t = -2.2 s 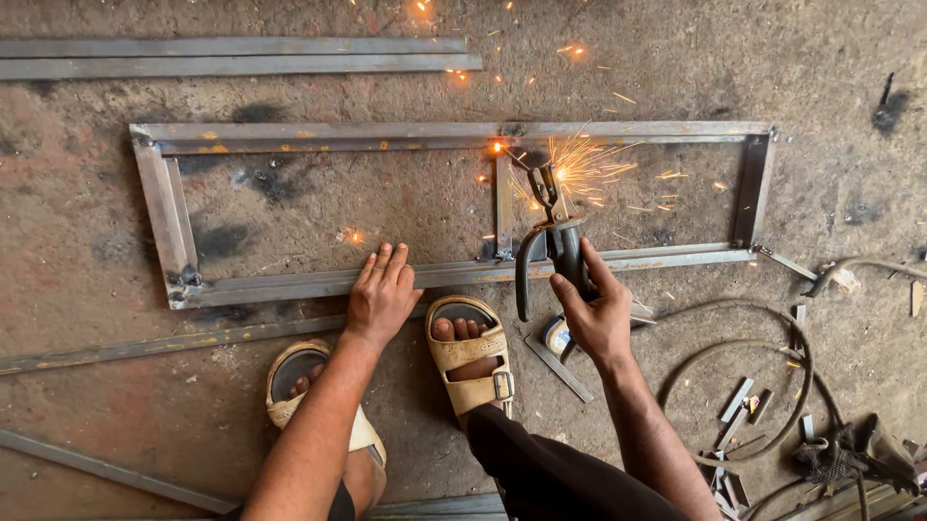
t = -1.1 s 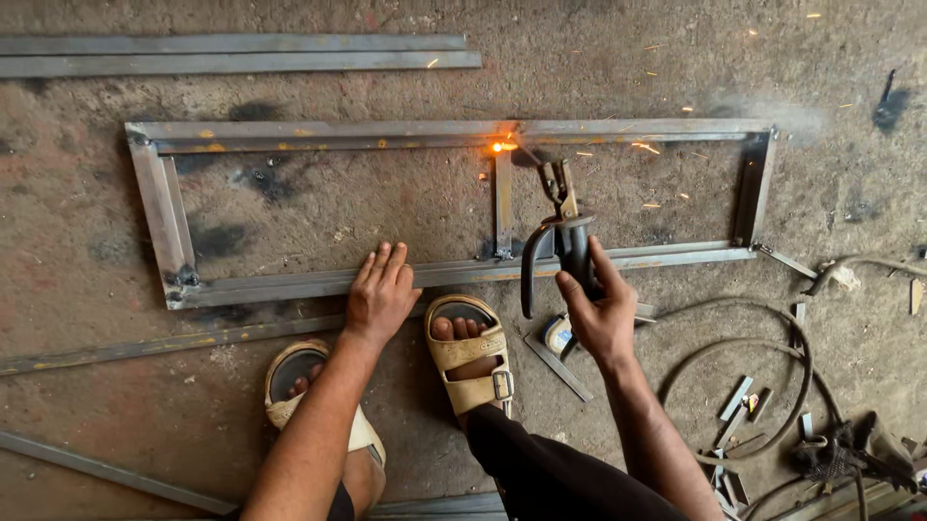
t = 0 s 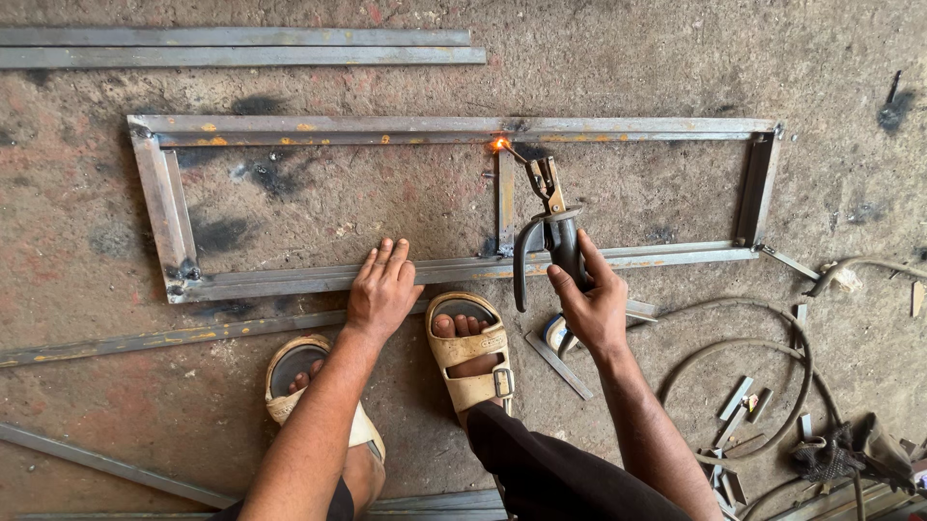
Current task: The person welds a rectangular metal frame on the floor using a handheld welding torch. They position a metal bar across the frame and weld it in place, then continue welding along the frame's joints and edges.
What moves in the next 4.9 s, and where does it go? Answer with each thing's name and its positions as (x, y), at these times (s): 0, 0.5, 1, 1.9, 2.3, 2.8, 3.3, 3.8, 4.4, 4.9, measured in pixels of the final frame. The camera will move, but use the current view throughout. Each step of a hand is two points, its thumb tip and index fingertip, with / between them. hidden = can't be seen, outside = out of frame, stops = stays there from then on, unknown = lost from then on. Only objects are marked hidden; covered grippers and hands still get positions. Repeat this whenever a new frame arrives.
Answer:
black welding torch (electrode holder): (561, 232) (580, 232) (596, 236) (564, 235) (563, 235) (572, 237) (563, 233) (564, 233) (575, 234) (564, 240)
left hand: (419, 288)/(406, 265) (419, 288)/(408, 265) (419, 289)/(411, 262) (420, 291)/(409, 266) (421, 292)/(410, 265) (422, 290)/(411, 265) (422, 287)/(408, 268) (421, 289)/(409, 265) (399, 271)/(399, 264) (139, 394)/(155, 353)
right hand: (552, 270)/(583, 230) (589, 246)/(579, 238) (606, 245)/(584, 241) (529, 294)/(577, 233) (529, 292)/(575, 230) (534, 297)/(589, 236) (524, 292)/(576, 234) (523, 290)/(573, 232) (535, 295)/(585, 238) (524, 298)/(578, 241)

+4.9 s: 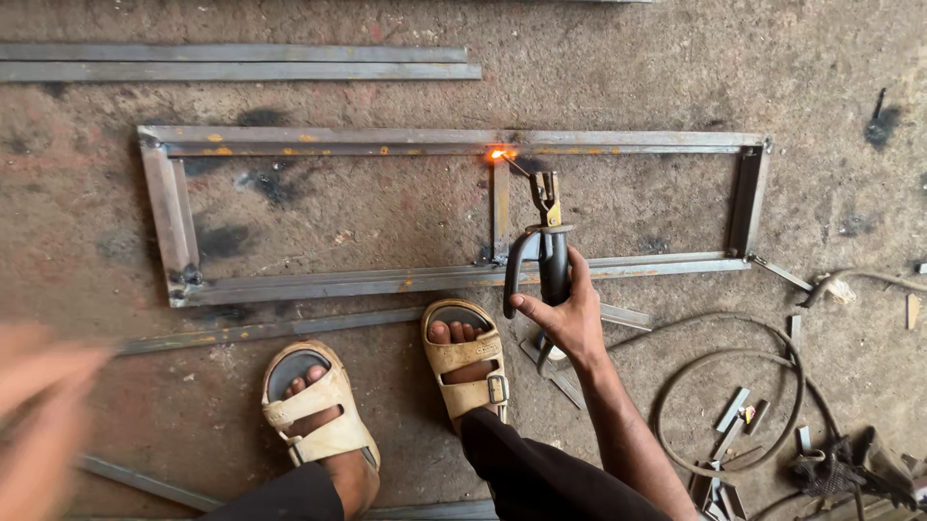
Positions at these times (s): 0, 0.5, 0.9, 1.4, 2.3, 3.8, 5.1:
left hand: (124, 391)/(143, 349) (102, 480)/(91, 421) (125, 496)/(99, 428) (150, 496)/(118, 416) (138, 517)/(98, 422) outside/(105, 415) (120, 515)/(90, 420)
right hand: (512, 300)/(565, 244) (506, 297)/(558, 243) (509, 295)/(558, 240) (508, 288)/(558, 239) (507, 284)/(563, 237) (505, 283)/(558, 239) (495, 285)/(552, 239)

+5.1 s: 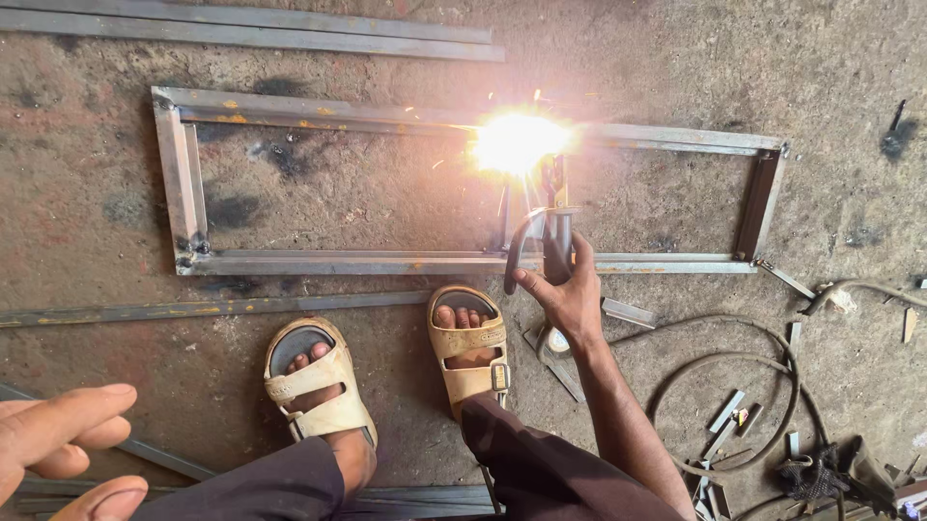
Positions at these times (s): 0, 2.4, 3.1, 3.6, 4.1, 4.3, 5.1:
black welding torch (electrode holder): (558, 227) (713, 491) stops
short flat metal bar: hidden (669, 500) (566, 249) (495, 181) (511, 185) (503, 189) (498, 192)
right hand: (515, 275)/(574, 233) (691, 485)/(691, 486) (592, 223)/(584, 217) (501, 149)/(503, 154) (511, 174)/(514, 181) (504, 178)/(511, 181) (633, 252)/(623, 259)

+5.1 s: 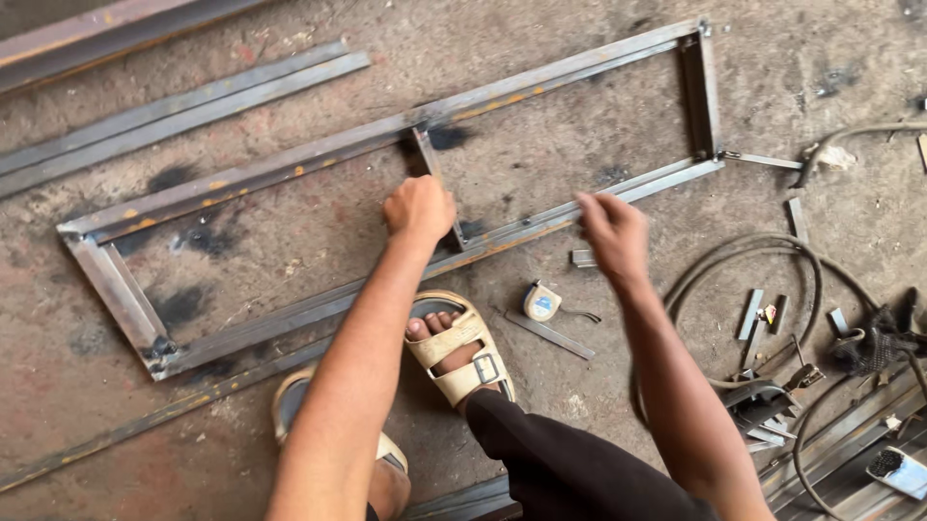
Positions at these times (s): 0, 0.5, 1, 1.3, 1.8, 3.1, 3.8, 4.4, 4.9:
black welding torch (electrode holder): (758, 401) (748, 399) (738, 398) (732, 313) (646, 243) (643, 239) (646, 241) (523, 169) (533, 169)
short flat metal bar: (439, 188) (432, 192) (424, 206) (433, 198) stops
left hand: (450, 194)/(435, 199) (447, 200)/(429, 207) (449, 208)/(429, 220) (445, 203)/(429, 215) (438, 203)/(425, 215) (435, 202)/(426, 219) (434, 200)/(426, 216) stops
right hand: (584, 202)/(578, 210) (749, 353)/(827, 365) (741, 373)/(785, 409) (697, 326)/(742, 318) (613, 279)/(665, 228) (607, 283)/(656, 227) (602, 283)/(652, 232) (491, 221)/(538, 151) (492, 220)/(542, 160)

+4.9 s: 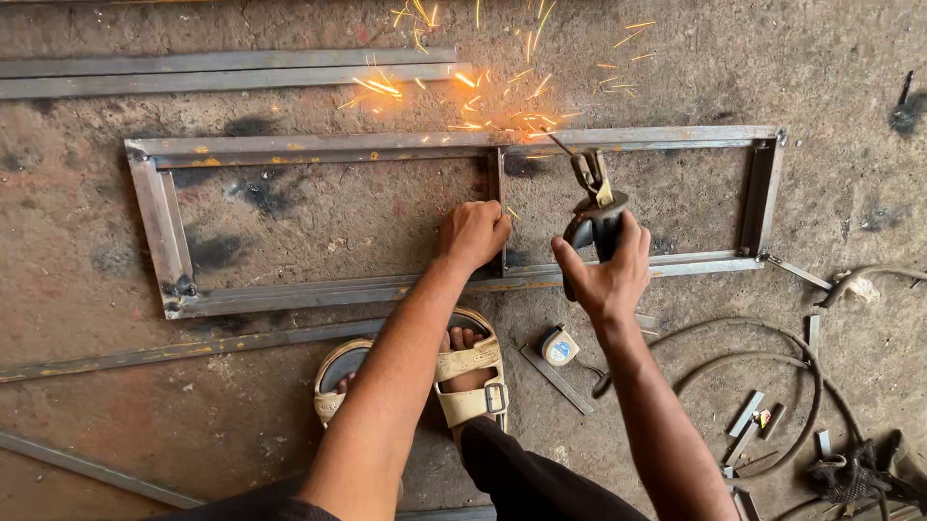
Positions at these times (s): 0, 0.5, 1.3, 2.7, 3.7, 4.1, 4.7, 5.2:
black welding torch (electrode holder): (601, 213) (555, 223) (563, 230) (559, 218) (572, 218) (643, 281) (622, 319) (627, 320)
left hand: (507, 216)/(492, 222) (505, 215)/(492, 222) (507, 217)/(494, 221) (508, 217)/(493, 223) (509, 219)/(495, 222) (517, 219)/(495, 228) (529, 217)/(503, 224) (520, 215)/(504, 223)
right hand: (557, 247)/(622, 205) (526, 263)/(581, 205) (530, 259)/(580, 202) (530, 257)/(583, 202) (533, 258)/(593, 205) (598, 320)/(664, 280) (598, 371)/(646, 316) (597, 368)/(650, 318)

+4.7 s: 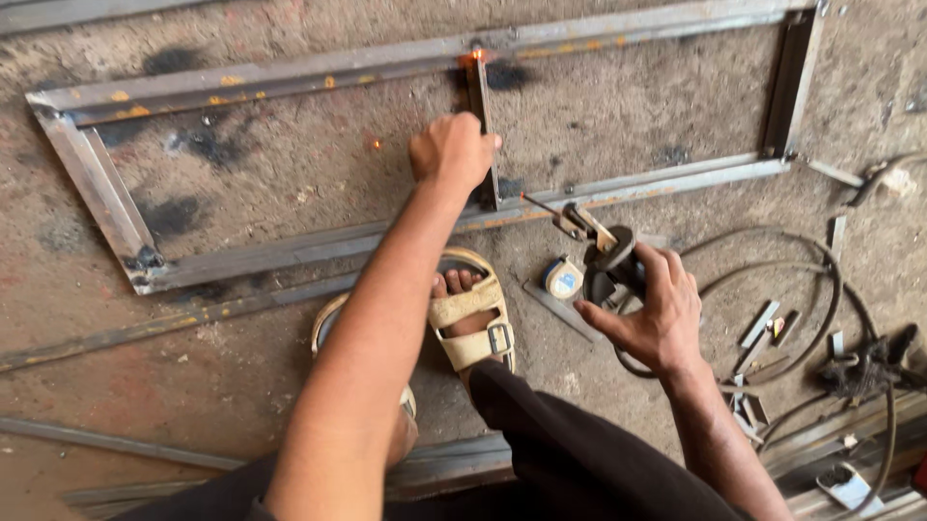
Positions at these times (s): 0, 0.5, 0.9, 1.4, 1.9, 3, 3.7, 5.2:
black welding torch (electrode holder): (608, 252) (614, 252) (618, 254) (590, 260) (584, 256) (564, 260) (559, 257) (555, 257)
left hand: (498, 141)/(470, 154) (487, 141)/(470, 152) (472, 139)/(460, 151) (486, 143)/(449, 154) (485, 143)/(452, 162) (484, 144)/(447, 145) stops
right hand: (583, 311)/(635, 245) (582, 308)/(641, 247) (586, 306)/(647, 249) (566, 315)/(618, 249) (556, 311)/(609, 244) (547, 314)/(584, 250) (539, 311)/(580, 242) (533, 310)/(574, 242)

